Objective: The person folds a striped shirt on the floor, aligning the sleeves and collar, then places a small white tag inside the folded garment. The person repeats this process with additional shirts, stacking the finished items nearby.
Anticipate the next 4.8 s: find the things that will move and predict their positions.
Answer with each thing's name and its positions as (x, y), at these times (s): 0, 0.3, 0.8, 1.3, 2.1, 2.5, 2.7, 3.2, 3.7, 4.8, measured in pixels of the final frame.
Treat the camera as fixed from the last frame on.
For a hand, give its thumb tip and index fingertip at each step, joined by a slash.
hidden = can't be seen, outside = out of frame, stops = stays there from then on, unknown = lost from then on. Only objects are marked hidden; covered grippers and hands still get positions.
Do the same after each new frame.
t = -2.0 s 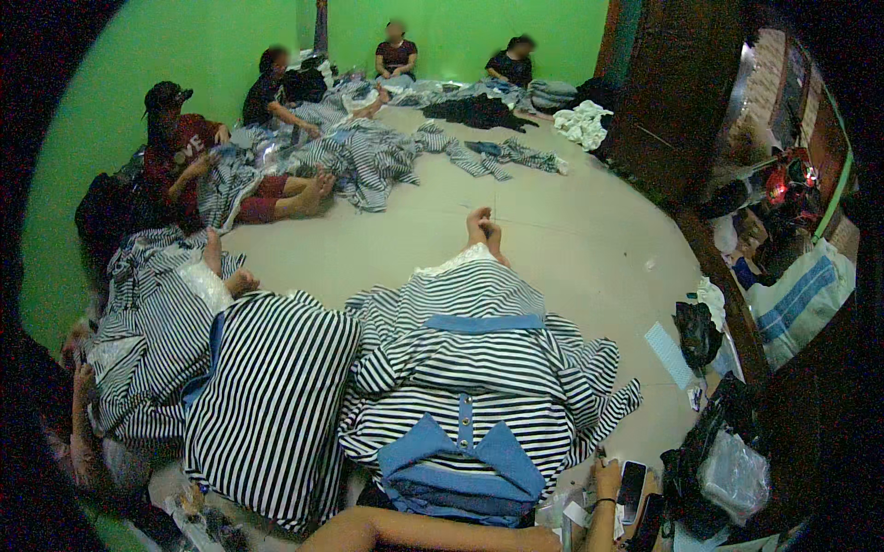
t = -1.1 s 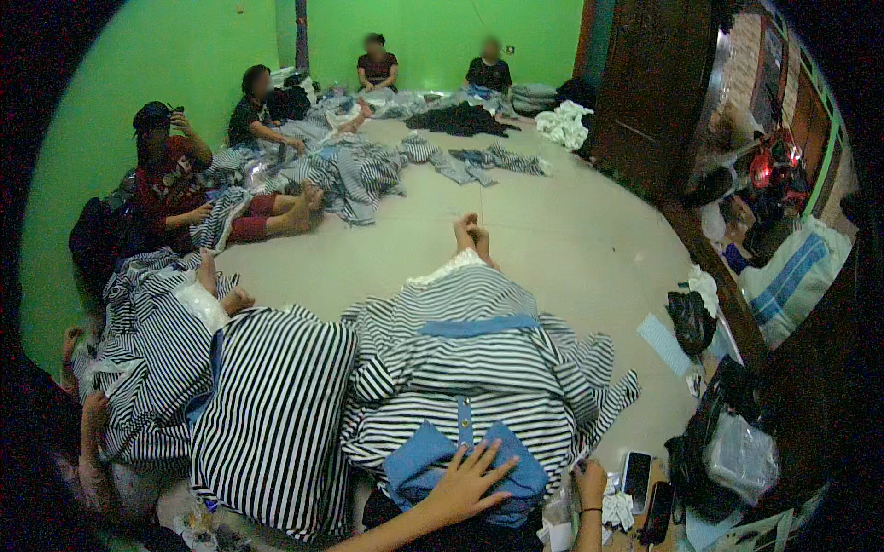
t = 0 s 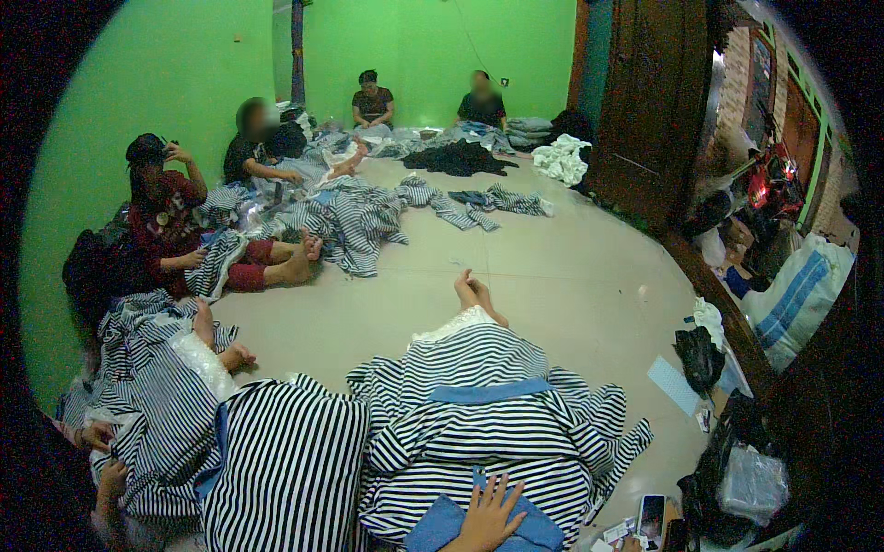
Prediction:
white barcode tag: hidden hidden hidden hidden hidden (611, 538) (571, 514) (503, 493) (500, 501) (494, 506)
left hand: (526, 516)/(524, 482) (524, 516)/(521, 486) (530, 505)/(518, 465) (574, 521)/(580, 501) (591, 545)/(595, 535) (601, 548)/(600, 535) (562, 519)/(564, 513) (497, 499)/(498, 490) (497, 508)/(502, 504) (482, 511)/(490, 502)
right hand: outside/(626, 540) outside/(632, 539) (631, 550)/(640, 542) outside (674, 551)/(683, 545) (632, 535)/(633, 530) (608, 525)/(606, 523) (526, 514)/(530, 484) (508, 525)/(510, 500) (521, 517)/(514, 516)

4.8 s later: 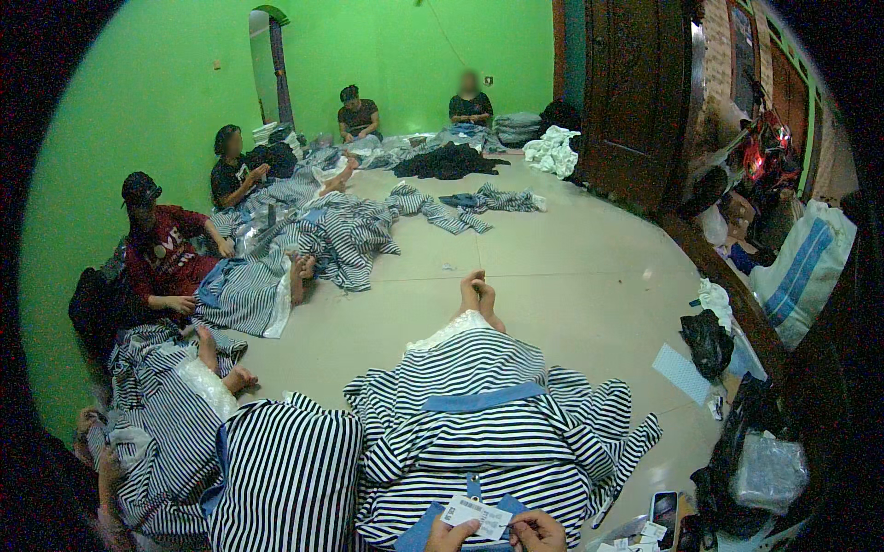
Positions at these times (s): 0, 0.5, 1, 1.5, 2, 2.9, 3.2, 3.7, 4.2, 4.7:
white barcode tag: (477, 517) (470, 495) (482, 496) (472, 484) (471, 481) (473, 481) (473, 481) (471, 489) stops
left hand: (471, 521)/(480, 512) (473, 510)/(479, 504) (492, 513)/(466, 487) (470, 511)/(465, 485) (470, 514)/(467, 501) (476, 510)/(471, 499) (475, 511)/(471, 500) (530, 543)/(529, 533) (503, 528)/(505, 526) (487, 530)/(484, 527)
right hand: (512, 526)/(505, 525) (492, 543)/(496, 538) (622, 536)/(624, 527) outside outside outside outside (580, 547)/(579, 534) (511, 535)/(513, 526) (501, 547)/(500, 533)

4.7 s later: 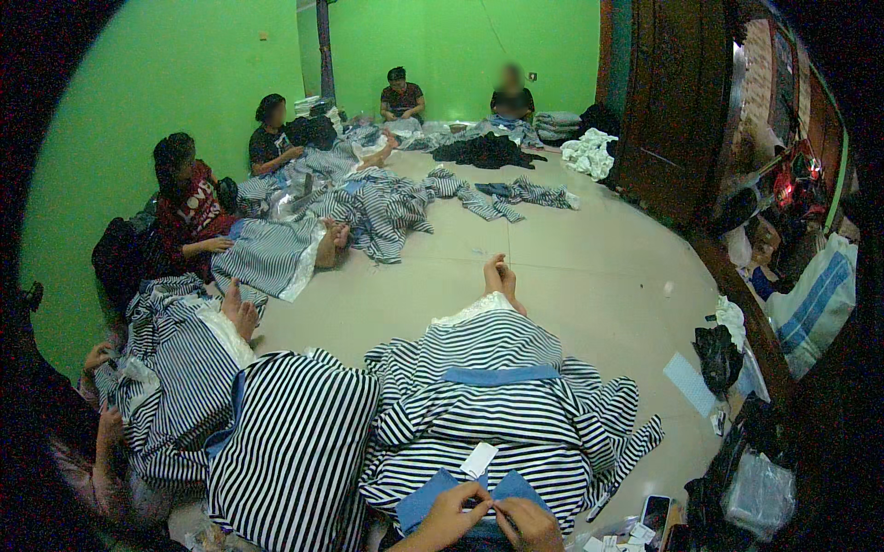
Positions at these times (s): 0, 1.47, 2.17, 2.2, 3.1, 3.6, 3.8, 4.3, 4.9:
white barcode tag: (479, 460) (480, 458) (498, 459) (502, 460) (534, 418) (536, 424) (532, 432) (580, 465) (536, 497)
left hand: (488, 504)/(484, 501) (482, 479)/(461, 468) (486, 469)/(477, 466) (489, 472)/(481, 468) (517, 433)/(518, 432) (521, 439)/(522, 438) (517, 444)/(517, 444) (491, 524)/(497, 518) (482, 544)/(490, 531)
right hand: (501, 520)/(502, 505) (512, 503)/(520, 497) (513, 498)/(517, 492) (513, 497)/(517, 490) (537, 457)/(546, 446) (537, 460)/(546, 454) (534, 479)/(534, 473) (593, 428)/(595, 425) (492, 519)/(495, 512)

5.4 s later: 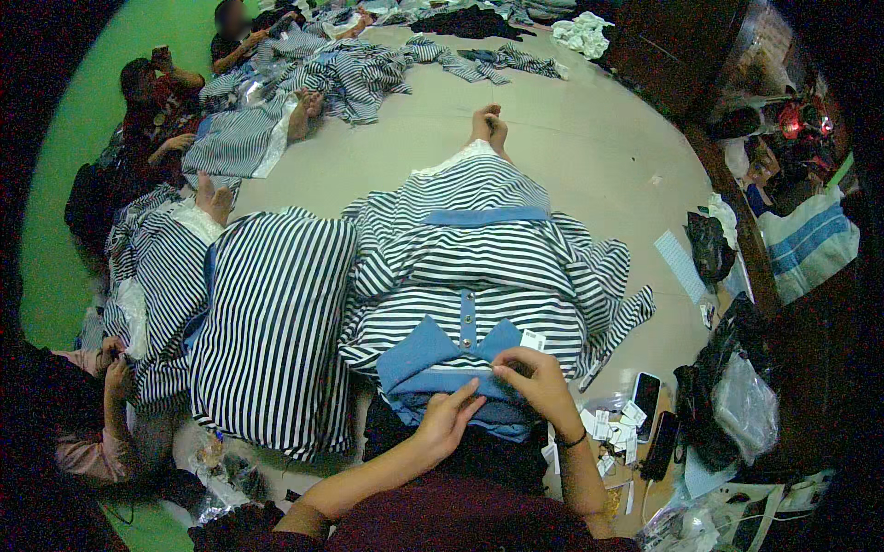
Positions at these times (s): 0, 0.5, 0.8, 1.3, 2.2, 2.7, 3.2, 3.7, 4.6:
white barcode tag: (532, 344) (524, 347) (524, 349) (524, 354) (521, 354) (522, 355) (521, 355) (516, 355) (508, 359)
left hand: (476, 386)/(478, 385) (468, 385)/(472, 396) (472, 390)/(474, 393) (473, 394)/(472, 386) (470, 396)/(468, 387) (468, 394)/(469, 392) (466, 389)/(473, 395) (466, 394)/(459, 379) (463, 394)/(457, 381)
right hand: (497, 368)/(497, 364) (484, 380)/(485, 375) (482, 385)/(483, 377) (475, 389)/(474, 382) (476, 391)/(475, 386) (474, 393)/(477, 384) (473, 394)/(480, 387) (477, 389)/(479, 379) (470, 395)/(472, 384)

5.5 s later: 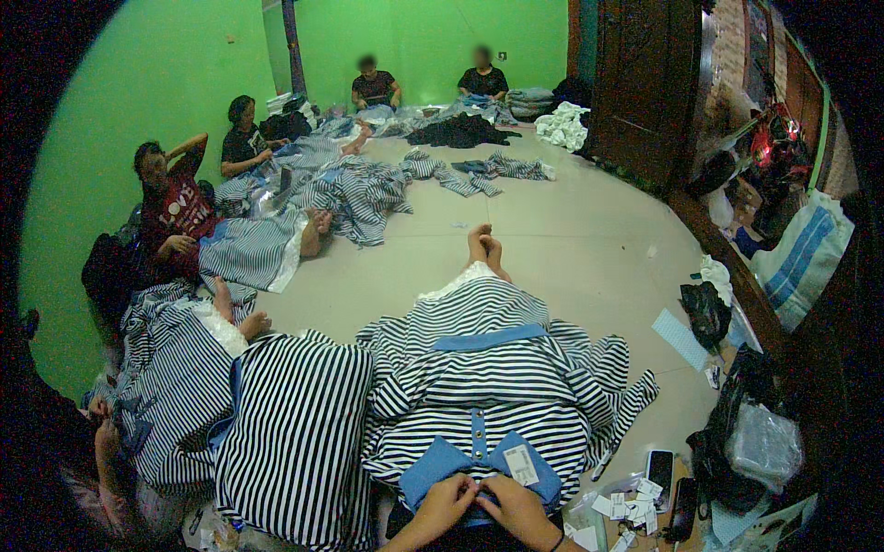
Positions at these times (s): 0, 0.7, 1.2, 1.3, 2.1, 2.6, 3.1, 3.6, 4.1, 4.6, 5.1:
striped shirt with blue collar: (478, 436) (478, 436) (478, 436) (478, 436) (478, 436) (478, 436) (478, 436) (476, 437) (476, 443) (474, 443) (488, 364)
white barcode tag: (521, 465) (529, 467) (530, 467) (529, 469) (529, 469) (530, 469) (529, 469) (524, 473) (501, 436) (477, 451) hidden
left hand: (479, 487)/(472, 487) (475, 487)/(470, 492) (476, 489)/(470, 490) (476, 488)/(469, 490) (476, 489)/(468, 490) (474, 492)/(468, 494) (476, 494)/(469, 491) (469, 497)/(465, 485) (410, 511)/(407, 498) (393, 489)/(399, 476) (425, 331)/(417, 317)
right hand: (482, 498)/(486, 488) (478, 501)/(481, 490) (479, 503)/(483, 492) (478, 503)/(482, 493) (478, 503)/(482, 496) (480, 500)/(484, 496) (484, 502)/(481, 492) (524, 479)/(518, 457) (497, 422)/(494, 404) (536, 508)/(527, 482) (546, 320)/(549, 314)

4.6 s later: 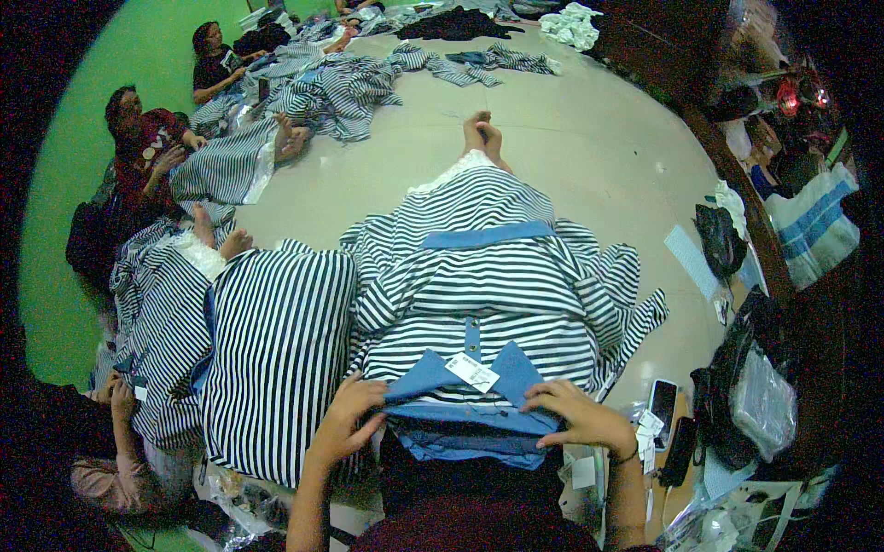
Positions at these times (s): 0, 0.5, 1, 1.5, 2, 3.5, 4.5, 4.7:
striped shirt with blue collar: (470, 362) (486, 266) (483, 277) stops
bunch of small white tags: hidden hidden hidden hidden (639, 440) (481, 390) (496, 370) hidden
left hand: (381, 417)/(385, 402) (413, 229)/(404, 214) (428, 237)/(419, 238) (468, 308)/(471, 280) (495, 368)/(504, 335) (496, 370)/(498, 357) (507, 383)/(502, 348) (500, 373)/(497, 337)
right hand: (536, 442)/(527, 410) (553, 219)/(556, 213) (548, 226)/(552, 232) (522, 331)/(528, 298) (568, 379)/(559, 353) (612, 463)/(620, 456) (638, 509)/(639, 514) (663, 462)/(666, 463)

